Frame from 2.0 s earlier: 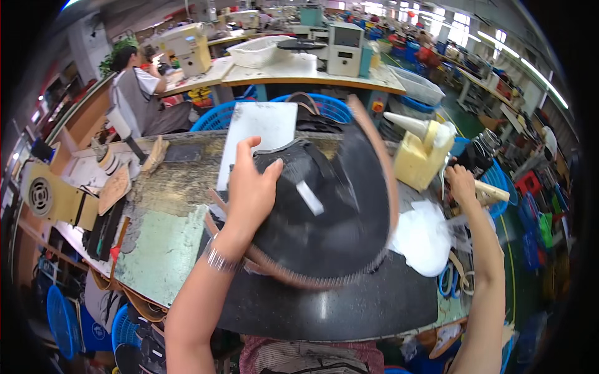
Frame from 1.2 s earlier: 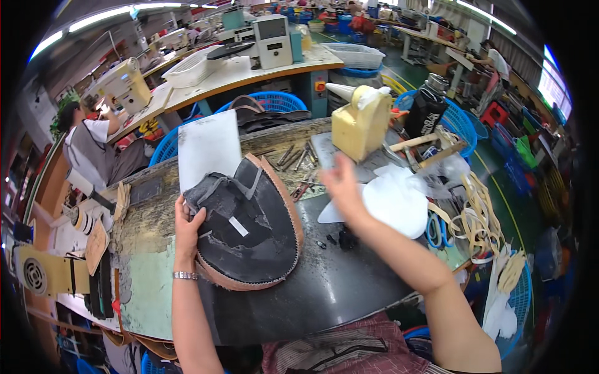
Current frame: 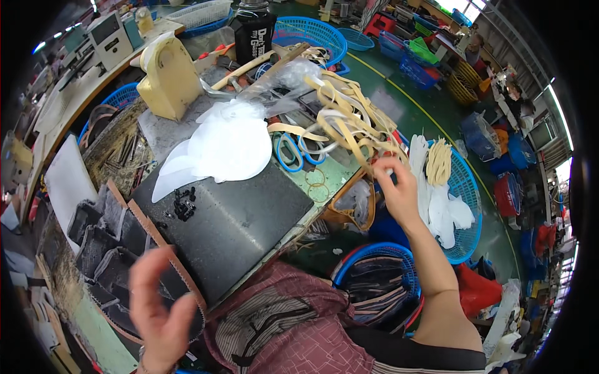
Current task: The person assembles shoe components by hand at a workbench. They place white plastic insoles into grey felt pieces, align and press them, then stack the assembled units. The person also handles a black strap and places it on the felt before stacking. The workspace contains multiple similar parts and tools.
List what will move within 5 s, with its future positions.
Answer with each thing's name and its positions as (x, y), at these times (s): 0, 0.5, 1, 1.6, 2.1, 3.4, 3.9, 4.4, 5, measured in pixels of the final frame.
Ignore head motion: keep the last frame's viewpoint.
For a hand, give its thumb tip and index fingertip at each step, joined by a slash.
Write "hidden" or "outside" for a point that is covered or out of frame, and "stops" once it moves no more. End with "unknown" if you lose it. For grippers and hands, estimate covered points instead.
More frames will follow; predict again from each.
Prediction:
long white tape strip with tan backing: (365, 150) (357, 123) (416, 72) (253, 334) (209, 363) outside (248, 348) (267, 321) (289, 311)
left hand: (188, 294)/(161, 251) (325, 148)/(305, 129) (317, 165)/(306, 141) outside outside (269, 338)/(247, 339) (294, 327)/(269, 295) (303, 300)/(311, 302) (287, 311)/(298, 315)
right hand: (374, 174)/(376, 169) (342, 70)/(346, 67) unknown

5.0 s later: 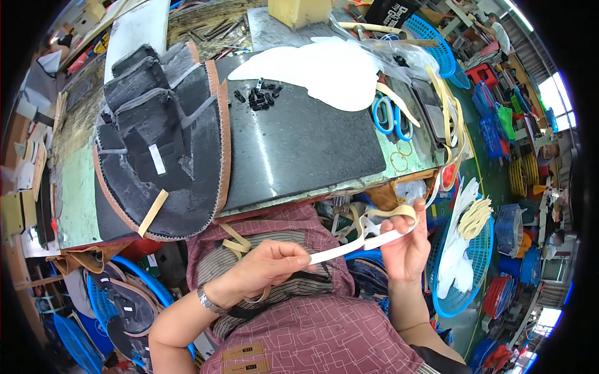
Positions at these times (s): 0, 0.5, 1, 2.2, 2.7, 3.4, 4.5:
black shoe upper with brown trim: (161, 164) (161, 164) (161, 164) (162, 169) (161, 175) (157, 167) (167, 187)
long white tape strip with tan backing: (360, 245) (396, 268) (323, 225) (308, 176) (225, 110) (183, 117) (154, 162)
left hand: (307, 258)/(313, 269) (215, 308)/(216, 290) (233, 273)/(245, 257) (150, 146)/(136, 122) (139, 144)/(142, 123) (146, 132)/(145, 115) (165, 140)/(160, 122)
right hand: (423, 220)/(420, 201) (539, 197)/(542, 185) (489, 120)/(484, 98) (330, 172)/(321, 159) (146, 137)/(151, 136) (201, 123)/(207, 116) (169, 182)/(161, 169)

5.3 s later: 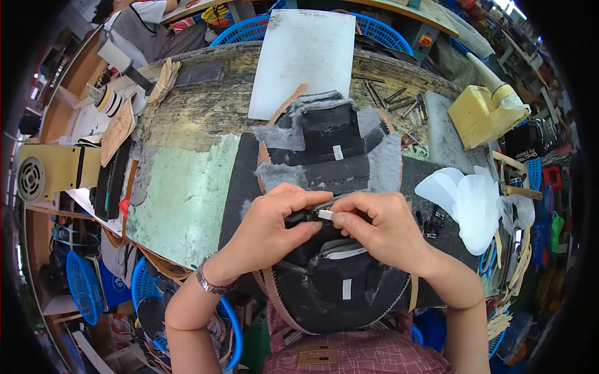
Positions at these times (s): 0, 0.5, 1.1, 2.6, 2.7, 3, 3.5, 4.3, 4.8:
black shoe upper with brown trim: (323, 234) (350, 226) (361, 227) (158, 170) stops
black shoe upper with brown trim: (334, 145) (334, 145) (334, 145) (334, 313) (333, 305) (331, 298) (330, 298) (335, 299) (330, 308)
long white tape strip with tan backing: (328, 215) (379, 211) (402, 217) (394, 287) (379, 293) (323, 261) (345, 267) (394, 256) (369, 293)
left hand: (317, 228)/(326, 197) (341, 213)/(344, 196) (367, 205)/(367, 194) (320, 293)/(323, 267) (319, 279)/(321, 254) (316, 264)/(319, 240) (320, 252)/(319, 241) (358, 257)/(358, 246) (347, 273)/(351, 247)
right hand: (337, 220)/(336, 213) (403, 221)/(405, 206) (423, 211)/(434, 186) (397, 292)/(396, 282) (382, 297)/(381, 286) (332, 266)/(328, 259) (358, 277)/(357, 266) (416, 265)/(421, 252) (379, 303)/(385, 297)

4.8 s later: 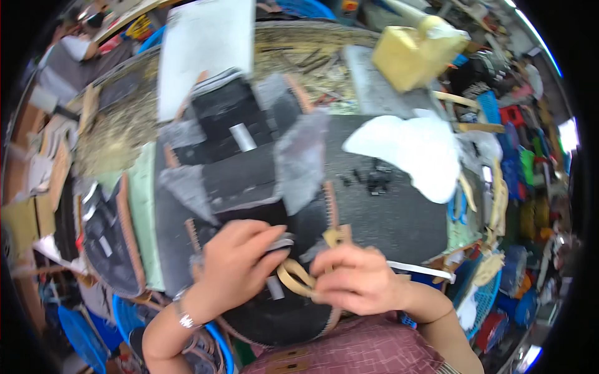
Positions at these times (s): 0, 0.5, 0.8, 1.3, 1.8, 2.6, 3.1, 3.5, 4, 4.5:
black shoe upper with brown trim: (276, 299) (279, 253) (279, 253) (279, 253) (279, 253) (279, 253) (280, 266) (118, 194) (97, 238) (97, 238)
black shoe upper with brown trim: (245, 182) (249, 221) (229, 183) (248, 179) (261, 174) (252, 177) (236, 186) hidden hidden hidden
long white tape strip with tan backing: (309, 276) (301, 257) (235, 162) (225, 162) (283, 147) (384, 194) (384, 206) (408, 217) (474, 275) (457, 246)
left hand: (279, 258)/(274, 229) (222, 192)/(219, 174) (217, 161)/(214, 140) (223, 169)/(227, 143) (239, 153)/(231, 128) (252, 142)/(253, 133) (241, 231)/(206, 160) (112, 229)/(75, 174) (140, 156)/(115, 120) (180, 116)/(176, 95)
right hand: (326, 285)/(329, 277) (317, 258)/(308, 243) (246, 172)/(243, 163) (234, 162)/(233, 156) (306, 154)/(309, 144) (262, 161)/(271, 145) (297, 254)/(302, 248) (377, 262)/(372, 252) (547, 279)/(545, 271) (470, 247)/(466, 249)

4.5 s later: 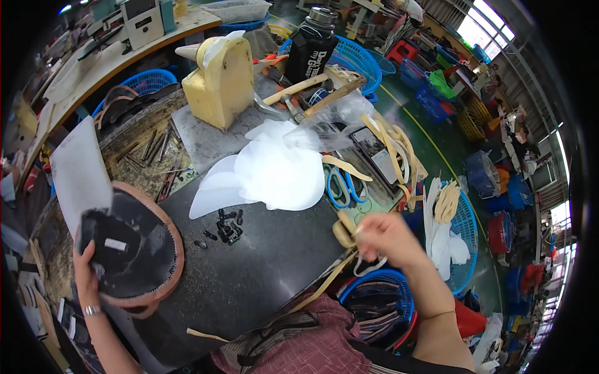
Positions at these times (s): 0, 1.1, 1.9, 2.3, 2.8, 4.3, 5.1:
black shoe upper with brown trim: (124, 248) (197, 332) (191, 333) (194, 333) (199, 337) (94, 353) (94, 353)
long white tape strip with tan backing: (348, 238) (156, 326) (174, 297) (180, 273) (168, 283) (151, 305) (181, 284)
left hand: (91, 246)/(83, 229) (159, 321)/(149, 308) (161, 314)/(151, 305) (167, 301)/(157, 290) (172, 307)/(164, 300) (154, 314)/(145, 291) (160, 299)/(152, 288)
right hand: (364, 232)/(363, 235) (159, 327)/(158, 321) (191, 289)/(190, 279) (207, 260)/(204, 247) (193, 319)/(186, 309) (155, 304)/(154, 301) (202, 280)/(197, 268)

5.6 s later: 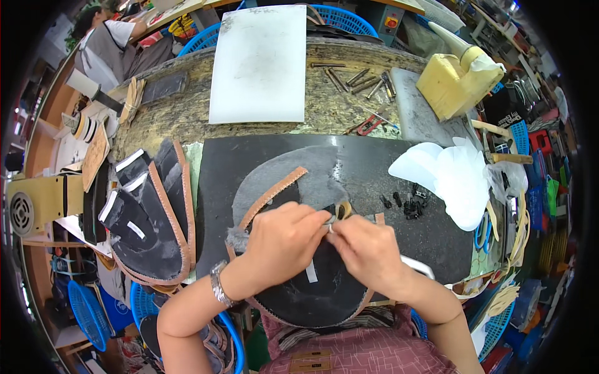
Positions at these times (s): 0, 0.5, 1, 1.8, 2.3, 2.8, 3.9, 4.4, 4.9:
black shoe upper with brown trim: (311, 279) (127, 252) (134, 222) (134, 222) (134, 222) (134, 222) hidden hidden hidden
black shoe upper with brown trim: (279, 194) (279, 194) (312, 251) (320, 297) (318, 297) (319, 296) hidden hidden hidden
long white tape strip with tan backing: (342, 215) (468, 285) (470, 273) (307, 253) (330, 261) (362, 249) (435, 290) (474, 292) (447, 291)
left hand: (320, 232)/(322, 219) (83, 216)/(71, 191) (326, 233)/(341, 208) (300, 259)/(306, 241) (300, 251)/(300, 241) (323, 250)/(321, 238) (325, 255)/(328, 244) (308, 243)/(312, 234) (297, 242)/(300, 235)
right hand: (333, 249)/(338, 235) (495, 249)/(497, 255) (495, 276)/(487, 275) (317, 258)/(314, 253) (346, 274)/(348, 265) (393, 254)/(395, 245) (453, 294)/(448, 288) (486, 301)/(484, 303) (472, 271)/(470, 273)

